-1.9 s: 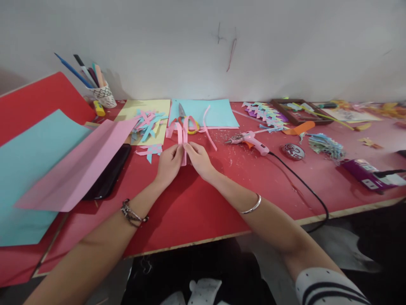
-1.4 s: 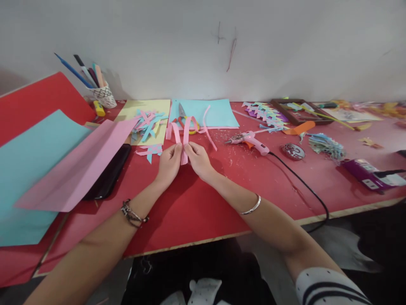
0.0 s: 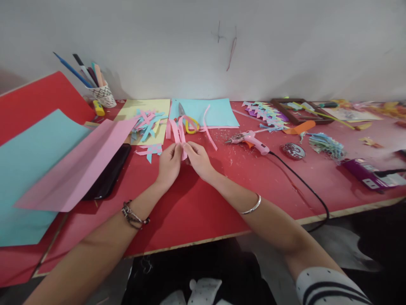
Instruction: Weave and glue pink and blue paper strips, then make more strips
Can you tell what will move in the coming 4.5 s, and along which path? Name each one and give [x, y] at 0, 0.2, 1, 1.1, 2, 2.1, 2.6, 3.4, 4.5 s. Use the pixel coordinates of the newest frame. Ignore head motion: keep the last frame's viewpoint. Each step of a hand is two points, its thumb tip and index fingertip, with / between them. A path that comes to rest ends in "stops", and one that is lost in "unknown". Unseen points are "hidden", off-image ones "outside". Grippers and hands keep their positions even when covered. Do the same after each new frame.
pink paper strip: [181, 125] [181, 124] [186, 122] [185, 121] [189, 120] [189, 118] [188, 122] [216, 95] [195, 171]
pink paper strip: [174, 126] [173, 125] [180, 124] [180, 124] [175, 125] [169, 124] [173, 148] stops
left hand: [184, 141]/[178, 157] [183, 141]/[179, 156] [186, 142]/[183, 156] [187, 143]/[183, 156] [181, 140]/[178, 157] [177, 139]/[177, 155] [172, 170]/[164, 181] [196, 155]/[204, 160] [197, 176]/[193, 187]
right hand: [182, 143]/[188, 156] [182, 144]/[186, 157] [185, 143]/[189, 155] [185, 142]/[189, 154] [190, 142]/[192, 154] [190, 141]/[192, 153] [190, 132]/[193, 143] [240, 97]/[232, 120] [198, 171]/[201, 176]

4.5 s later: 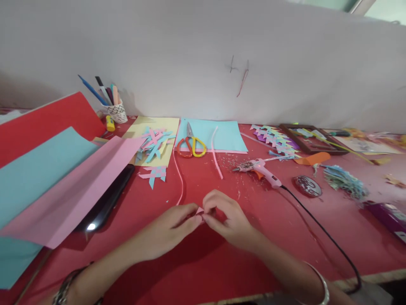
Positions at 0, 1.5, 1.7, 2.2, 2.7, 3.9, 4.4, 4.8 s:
pink paper strip: [200, 212] [196, 217] [195, 215] [194, 207] [198, 207] [198, 197] [192, 187] [190, 181]
left hand: [202, 219]/[196, 230] [194, 218]/[185, 228] [193, 214]/[188, 221] [187, 204]/[186, 207] [184, 199]/[183, 207] [171, 185]/[172, 193] [167, 179]/[163, 186] [162, 178]/[160, 181]
right hand: [203, 213]/[206, 220] [197, 218]/[200, 222] [199, 214]/[203, 223] [200, 210]/[207, 218] [201, 211]/[204, 208] [205, 207]/[206, 211] [211, 193]/[208, 201] [221, 183]/[213, 195]

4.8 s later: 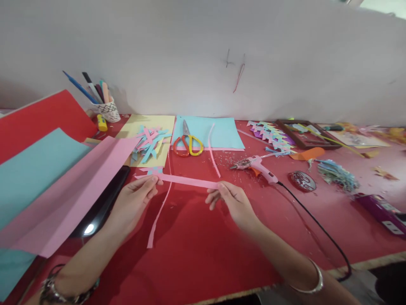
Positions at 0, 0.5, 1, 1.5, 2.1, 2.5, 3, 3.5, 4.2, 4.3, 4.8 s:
pink paper strip: [188, 181] [191, 194] [197, 214] [188, 183] [174, 176] stops
pink paper strip: [210, 149] [210, 149] [210, 149] [210, 149] [210, 149] [215, 153] hidden [188, 187] [178, 194] [178, 190] [199, 174]
left hand: [159, 180]/[157, 182] [160, 182]/[159, 174] [192, 213]/[197, 220] [179, 206]/[174, 225] [182, 233]/[188, 239] [173, 246]/[181, 213] [142, 173]/[148, 164] [188, 198]/[186, 167] [195, 203]/[178, 175] [195, 202]/[180, 173] [202, 208]/[210, 202]
right hand: [218, 183]/[211, 195] [218, 189]/[216, 202] [203, 207]/[216, 220] [200, 164]/[211, 169] [198, 142]/[201, 138] [198, 137]/[200, 135] [159, 141]/[144, 131] [186, 179]/[183, 167] [187, 191]/[188, 192] [190, 186]/[192, 187] [202, 170]/[206, 164]

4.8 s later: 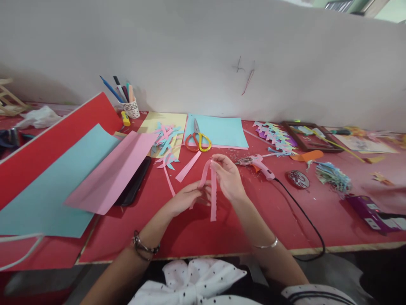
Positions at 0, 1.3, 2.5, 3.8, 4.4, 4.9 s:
pink paper strip: [210, 166] [206, 208] [204, 205] [200, 200] [202, 192] [199, 188]
left hand: [210, 192]/[216, 188] [210, 210]/[210, 214] [201, 206]/[203, 199] [191, 197]/[192, 203] [176, 193]/[177, 199] [170, 191]/[171, 197]
right hand: [212, 163]/[214, 159] [208, 202]/[215, 209] [201, 201]/[205, 210] [205, 198]/[205, 203] [223, 187]/[224, 191] [222, 183]/[223, 190]

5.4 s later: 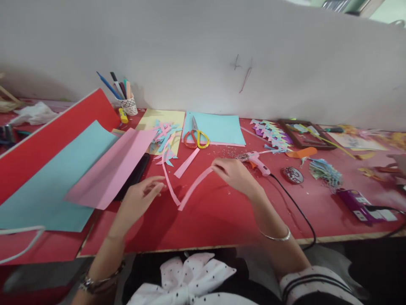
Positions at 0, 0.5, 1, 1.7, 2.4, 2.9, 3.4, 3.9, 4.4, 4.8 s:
pink paper strip: [167, 176] [166, 175] [190, 165] [206, 182] [201, 201] [199, 199] [201, 192] [199, 190] [195, 195] [192, 196]
pink paper strip: [195, 185] [189, 171] stops
left hand: [164, 183]/[164, 181] [169, 178]/[170, 172] [175, 177]/[184, 169] [195, 193]/[198, 190] [202, 190]/[206, 198] [205, 189]/[206, 201] [198, 197]/[195, 206] [187, 195]/[180, 206] [191, 199]/[188, 206] [189, 197]/[189, 203]
right hand: [213, 167]/[215, 175] [202, 149]/[198, 148] [190, 171]/[189, 153] [201, 177]/[199, 182] [199, 175]/[204, 176] [202, 171]/[208, 178] [197, 193]/[195, 190] [205, 187]/[210, 194] [190, 194]/[194, 203] [190, 195]/[193, 202]

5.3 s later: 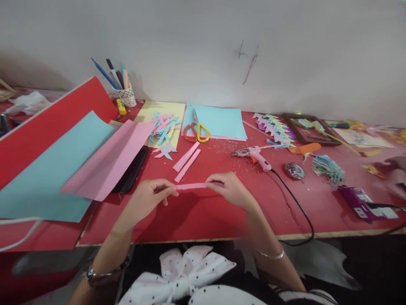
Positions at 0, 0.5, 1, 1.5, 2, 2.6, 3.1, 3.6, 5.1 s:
pink paper strip: [192, 186] [193, 182] [191, 180] [187, 178] [184, 175] [180, 183] [183, 177] [182, 176] [180, 187]
left hand: [177, 189]/[176, 196] [168, 188]/[167, 194] [165, 185]/[165, 192] [162, 185]/[161, 192] [164, 187]/[164, 194] [175, 187]/[176, 191] [160, 183]/[161, 191] [153, 181]/[155, 188] [149, 193]/[150, 204]
right hand: [204, 184]/[205, 191] [213, 178]/[216, 186] [214, 174]/[222, 185] [211, 170]/[221, 180] [191, 169]/[190, 158] [177, 183]/[181, 191] [198, 171]/[203, 180] [208, 169]/[214, 178] [205, 181]/[211, 189]

